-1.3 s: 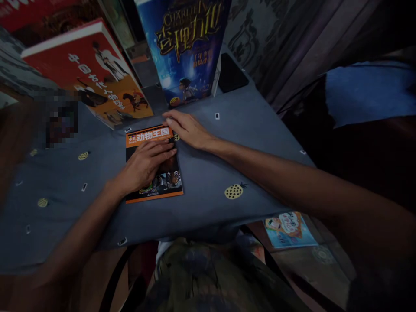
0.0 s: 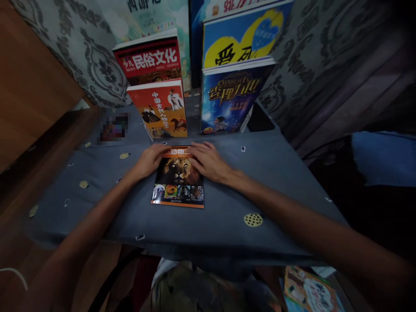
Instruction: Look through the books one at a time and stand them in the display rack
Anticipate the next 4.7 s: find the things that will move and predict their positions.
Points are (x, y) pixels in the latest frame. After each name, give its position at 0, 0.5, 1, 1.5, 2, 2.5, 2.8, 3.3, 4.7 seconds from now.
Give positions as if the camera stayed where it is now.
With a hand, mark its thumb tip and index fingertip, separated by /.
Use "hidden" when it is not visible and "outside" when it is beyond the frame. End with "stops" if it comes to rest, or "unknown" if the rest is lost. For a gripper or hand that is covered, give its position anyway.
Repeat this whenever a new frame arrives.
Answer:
orange and black lion-cover book: (180, 176) (180, 176) (180, 176) (175, 176) (158, 167) (159, 165) (161, 164) (160, 164) (158, 169)
left hand: (163, 153)/(172, 149) (160, 148)/(170, 145) (165, 153)/(172, 153) (170, 151)/(174, 151) (187, 171)/(185, 153) (186, 170)/(183, 164) (186, 167)/(185, 164) (186, 166)/(185, 165) (167, 156)/(164, 151)
right hand: (189, 158)/(183, 154) (156, 189)/(150, 182) (167, 229)/(155, 212) (173, 223)/(165, 199) (160, 217)/(153, 215) (205, 149)/(197, 147) (203, 152)/(193, 149) (204, 151)/(195, 148) (192, 170)/(188, 163)

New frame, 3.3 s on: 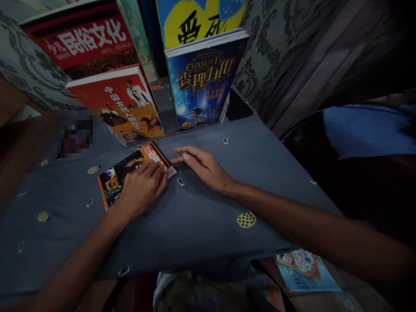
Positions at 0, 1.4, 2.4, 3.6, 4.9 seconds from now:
orange and black lion-cover book: (135, 176) (136, 179) (146, 173) (146, 174) (146, 182)
left hand: (165, 173)/(165, 171) (143, 164)/(140, 158) (163, 208)/(165, 186) (159, 206)/(163, 194) (158, 163)/(161, 151)
right hand: (182, 153)/(172, 151) (173, 176)/(168, 168) (169, 154)/(162, 145) (174, 212)/(160, 210) (175, 233)/(167, 231)

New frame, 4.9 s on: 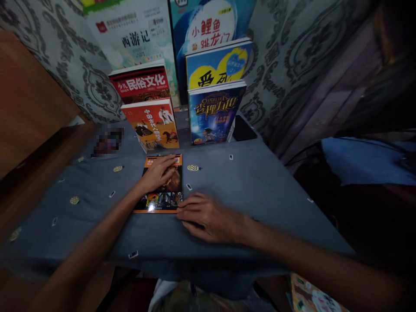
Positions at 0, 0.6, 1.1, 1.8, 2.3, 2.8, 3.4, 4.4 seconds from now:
orange and black lion-cover book: (161, 183) (162, 182) (172, 180) (182, 167) (175, 182) (177, 184) (178, 185) (176, 178)
left hand: (172, 168)/(176, 159) (147, 164)/(145, 156) (160, 160)/(156, 161) (164, 153)/(156, 158) (147, 178)/(156, 171) (152, 184)/(163, 180) (162, 174)/(166, 169) (199, 208)/(203, 190)
right hand: (182, 223)/(175, 221) (180, 217)/(173, 214) (180, 219)/(173, 217) (180, 214)/(174, 214) (191, 171)/(178, 162) (197, 163)/(186, 157) (189, 160)/(180, 153) (192, 159)/(183, 152)

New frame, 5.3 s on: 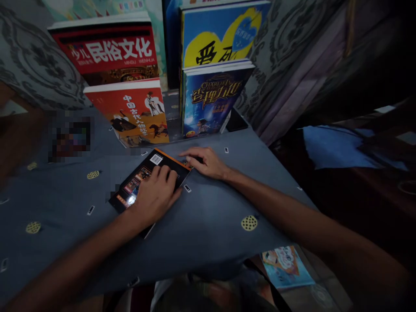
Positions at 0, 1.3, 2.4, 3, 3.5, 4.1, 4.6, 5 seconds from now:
orange and black lion-cover book: (150, 189) (152, 188) (153, 183) (150, 186) (149, 185) (152, 185) (170, 234) (171, 237)
left hand: (179, 187)/(174, 182) (181, 181)/(175, 178) (162, 172)/(165, 162) (163, 228)/(169, 208) (163, 216)/(168, 206) (135, 190)/(134, 176) (122, 264)/(144, 232) (138, 274)/(145, 241)
right hand: (186, 158)/(177, 156) (188, 168)/(183, 171) (179, 189)/(165, 182) (179, 209)/(161, 194) (181, 203)/(165, 187) (173, 202)/(165, 185) (216, 270)/(185, 222) (214, 262)/(188, 237)

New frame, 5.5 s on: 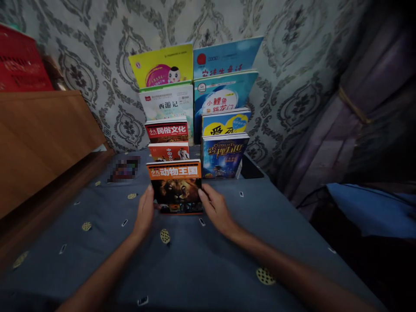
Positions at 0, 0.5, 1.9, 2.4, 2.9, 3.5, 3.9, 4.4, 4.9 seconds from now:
orange and black lion-cover book: (177, 187) (175, 183) (168, 150) (174, 154) (174, 154) (173, 162) stops
left hand: (151, 184)/(160, 186) (155, 176)/(163, 176) unknown
right hand: (198, 191)/(194, 196) (196, 188)/(190, 188) (187, 152)/(185, 156) (188, 155)/(189, 157) (190, 155)/(190, 153) (189, 161)/(191, 163) stops

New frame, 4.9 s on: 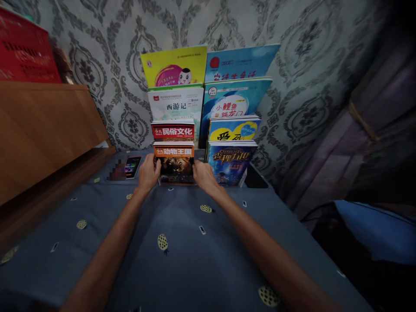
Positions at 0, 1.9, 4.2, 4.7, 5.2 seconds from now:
black book with colorful thumbnails: (125, 168) (130, 167) (170, 252) stops
left hand: (158, 160)/(159, 159) (133, 175)/(132, 179) (87, 188)/(87, 186) (48, 238)/(62, 221) (73, 227)/(78, 217)
right hand: (195, 166)/(193, 168) (190, 210)/(185, 208) (191, 207)/(185, 203) (191, 208)/(185, 205) (187, 212)/(181, 209)

